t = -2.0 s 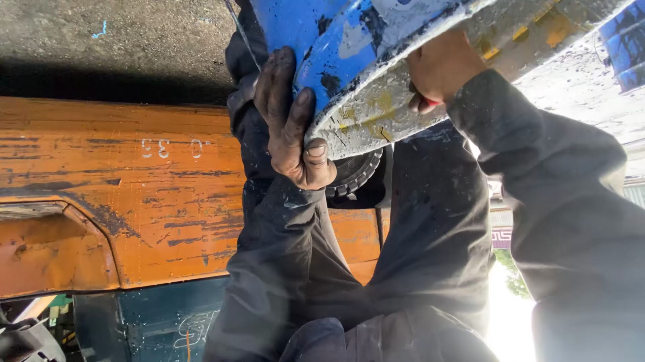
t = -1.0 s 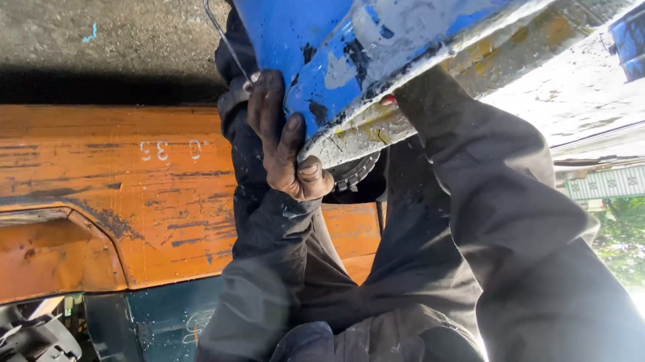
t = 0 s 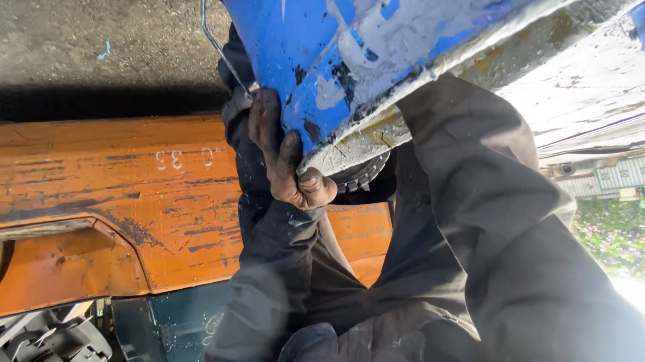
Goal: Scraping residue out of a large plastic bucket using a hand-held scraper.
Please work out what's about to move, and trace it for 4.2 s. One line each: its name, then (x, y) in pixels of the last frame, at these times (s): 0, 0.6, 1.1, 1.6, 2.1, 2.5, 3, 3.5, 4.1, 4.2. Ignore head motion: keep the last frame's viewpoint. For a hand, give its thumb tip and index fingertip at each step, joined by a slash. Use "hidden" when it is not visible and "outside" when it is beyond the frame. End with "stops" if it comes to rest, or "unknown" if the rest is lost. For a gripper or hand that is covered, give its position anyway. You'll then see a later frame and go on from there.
blue bucket coated with grey residue: (393, 60) (385, 57) (385, 50) (363, 79) (355, 85) (354, 85) (367, 81) (385, 89) (390, 74) (399, 66)
red-handled metal scraper: hidden hidden hidden hidden (388, 116) (409, 108) (358, 148) (388, 88) hidden hidden
left hand: (306, 179)/(291, 132) (286, 180)/(261, 131) (294, 182)/(267, 138) (279, 185)/(257, 138) (284, 177)/(267, 135) (281, 180)/(264, 138) (288, 183)/(273, 136) (289, 187)/(272, 137) (304, 195)/(292, 150) (304, 192)/(296, 145)
right hand: (417, 71)/(422, 65) (418, 68)/(427, 64) (422, 10)/(434, 7) (428, 57)/(452, 50) (385, 134)/(399, 137) (403, 127)/(421, 128) (344, 124)/(348, 133) (383, 90)/(386, 97) (364, 78)/(364, 79) (364, 77)/(364, 79)

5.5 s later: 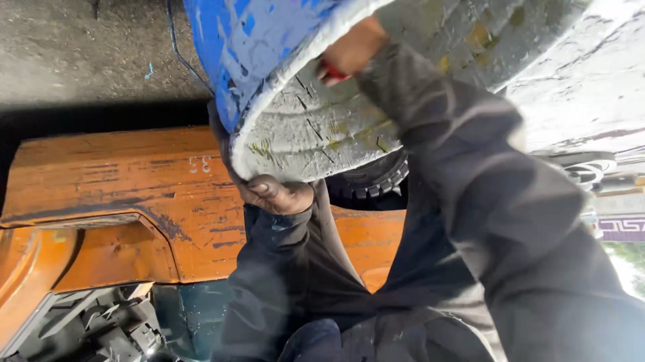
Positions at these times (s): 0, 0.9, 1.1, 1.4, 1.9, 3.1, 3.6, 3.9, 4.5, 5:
blue bucket coated with grey residue: (353, 65) (368, 67) (370, 65) (357, 71) (364, 59) (365, 41) (361, 44) (374, 47) (361, 54) (366, 90)
red-handled metal scraper: (331, 70) hidden hidden hidden hidden hidden hidden hidden (361, 60) (442, 107)
left hand: (257, 185)/(232, 131) (284, 206)/(262, 164) (266, 193)/(239, 148) (253, 191)/(220, 134) (262, 190)/(235, 143) (273, 177)/(245, 120) (272, 188)/(246, 136) (281, 193)/(255, 142) (265, 172)/(234, 131) (289, 163)/(274, 103)
right hand: (294, 45)/(286, 51) (349, 53)/(347, 52) (354, 57)/(352, 57) (352, 65)/(351, 66) (336, 87)/(340, 85) (360, 80)/(365, 73) (360, 76)/(366, 67) (345, 47)/(354, 35) (333, 40)/(346, 22) (447, 130)/(463, 113)

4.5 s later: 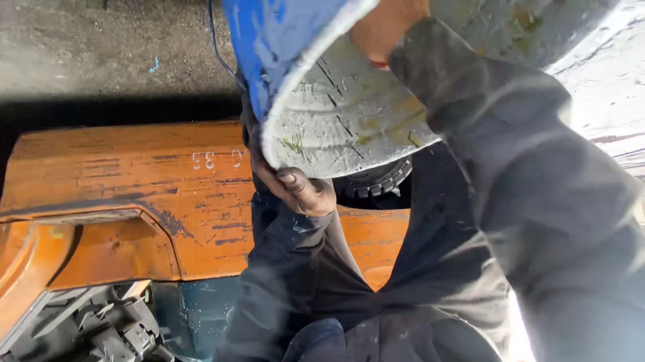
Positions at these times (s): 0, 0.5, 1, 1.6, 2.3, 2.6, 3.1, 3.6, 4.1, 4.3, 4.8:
blue bucket coated with grey residue: (388, 60) (392, 98) (379, 131) (389, 132) (396, 121) (395, 118) (409, 107) (410, 106) (417, 115) (417, 118) (355, 185)
red-handled metal scraper: (377, 62) (458, 115) (449, 114) (395, 134) (417, 143) (381, 145) (422, 115) (376, 104) (430, 122) (431, 151) (445, 145)
left hand: (283, 176)/(251, 131) (308, 167)/(295, 106) (317, 170)/(302, 125) (298, 145)/(285, 115) (305, 134)/(288, 104) (306, 141)/(289, 104) (317, 140)/(300, 98) (315, 140)/(295, 96) (317, 143)/(300, 103) (323, 176)/(307, 145) (200, 196)/(194, 166)
right hand: (350, 40)/(364, 23) (463, 139)/(478, 123) (450, 133)/(472, 116) (387, 153)/(404, 147) (412, 157)/(429, 154) (374, 156)/(381, 157) (410, 133)/(419, 123) (376, 127)/(393, 120) (433, 144)/(438, 131) (438, 168)/(454, 149) (456, 174)/(477, 160)

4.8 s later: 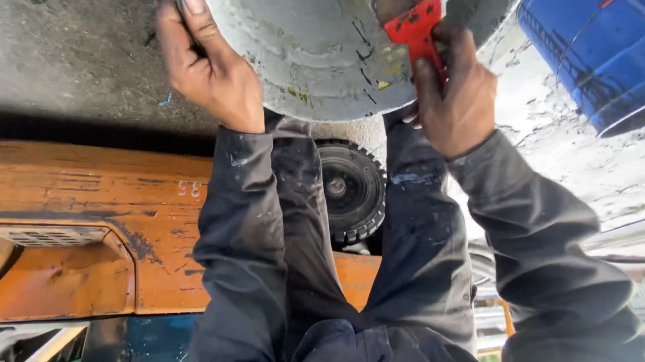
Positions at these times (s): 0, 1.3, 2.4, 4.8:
blue bucket coated with grey residue: (338, 45) (302, 11) (323, 4) (368, 19)
red-handled metal scraper: (414, 24) (321, 35) (340, 22) (368, 59)
left hand: (192, 6)/outside (200, 56)/(198, 40) (197, 34)/(183, 8) outside
right hand: (426, 60)/(441, 36) (324, 73)/(326, 42) (356, 60)/(338, 23) (369, 105)/(367, 58)

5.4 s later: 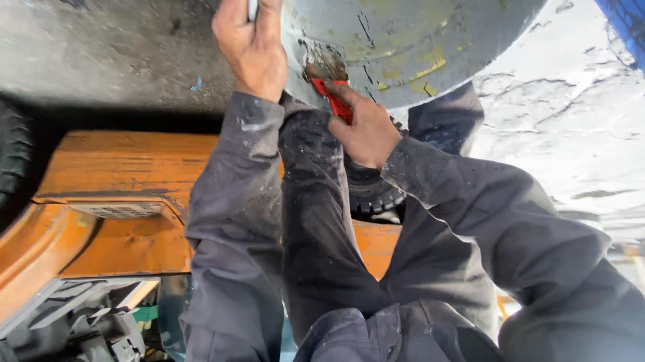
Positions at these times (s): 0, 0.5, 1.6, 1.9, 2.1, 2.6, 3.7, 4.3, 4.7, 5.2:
blue bucket coated with grey residue: (398, 40) (399, 44) (431, 16) (421, 3) (429, 25) (481, 132) stops
red-handled metal scraper: (331, 87) (358, 87) (322, 88) (332, 78) (343, 67) (461, 105) outside outside outside outside
left hand: outside outside (289, 1)/outside (283, 11)/outside (295, 23)/outside (367, 86)/(365, 66) (339, 48)/(341, 44) (346, 53)/(351, 30) (335, 15)/(340, 3) (379, 6)/outside
right hand: (336, 128)/(333, 90) (362, 119)/(357, 82) (335, 120)/(327, 84) (351, 98)/(331, 73) (364, 90)/(342, 69) (444, 142)/(472, 109) outside (588, 160)/outside (580, 185)/outside (583, 191)/outside

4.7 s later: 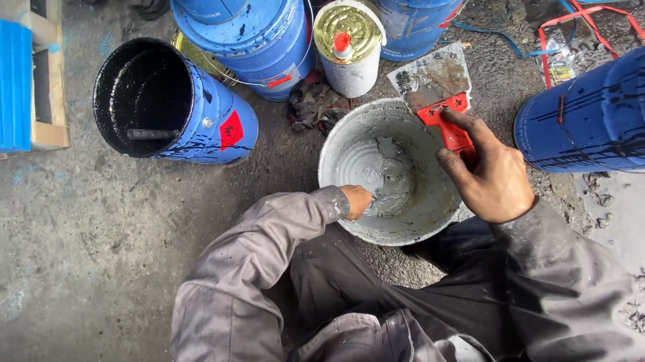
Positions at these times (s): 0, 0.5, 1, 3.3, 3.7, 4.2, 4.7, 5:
blue bucket coated with grey residue: (393, 172) (393, 172) (393, 172) hidden (363, 156) (355, 153) (344, 156) (344, 155)
red-handled metal scraper: (443, 110) (457, 114) (453, 116) (403, 184) (400, 192) (403, 198) (415, 202) (397, 206)
left hand: (353, 212)/(356, 207) (370, 195)/(368, 188) (380, 179)/(381, 177) unknown
right hand: (443, 155)/(451, 113) (454, 159)/(467, 118) (451, 162)/(463, 122) (422, 213)/(406, 176) (414, 217)/(404, 189) (421, 223)/(406, 197) (434, 221)/(418, 197) (420, 227)/(397, 201)

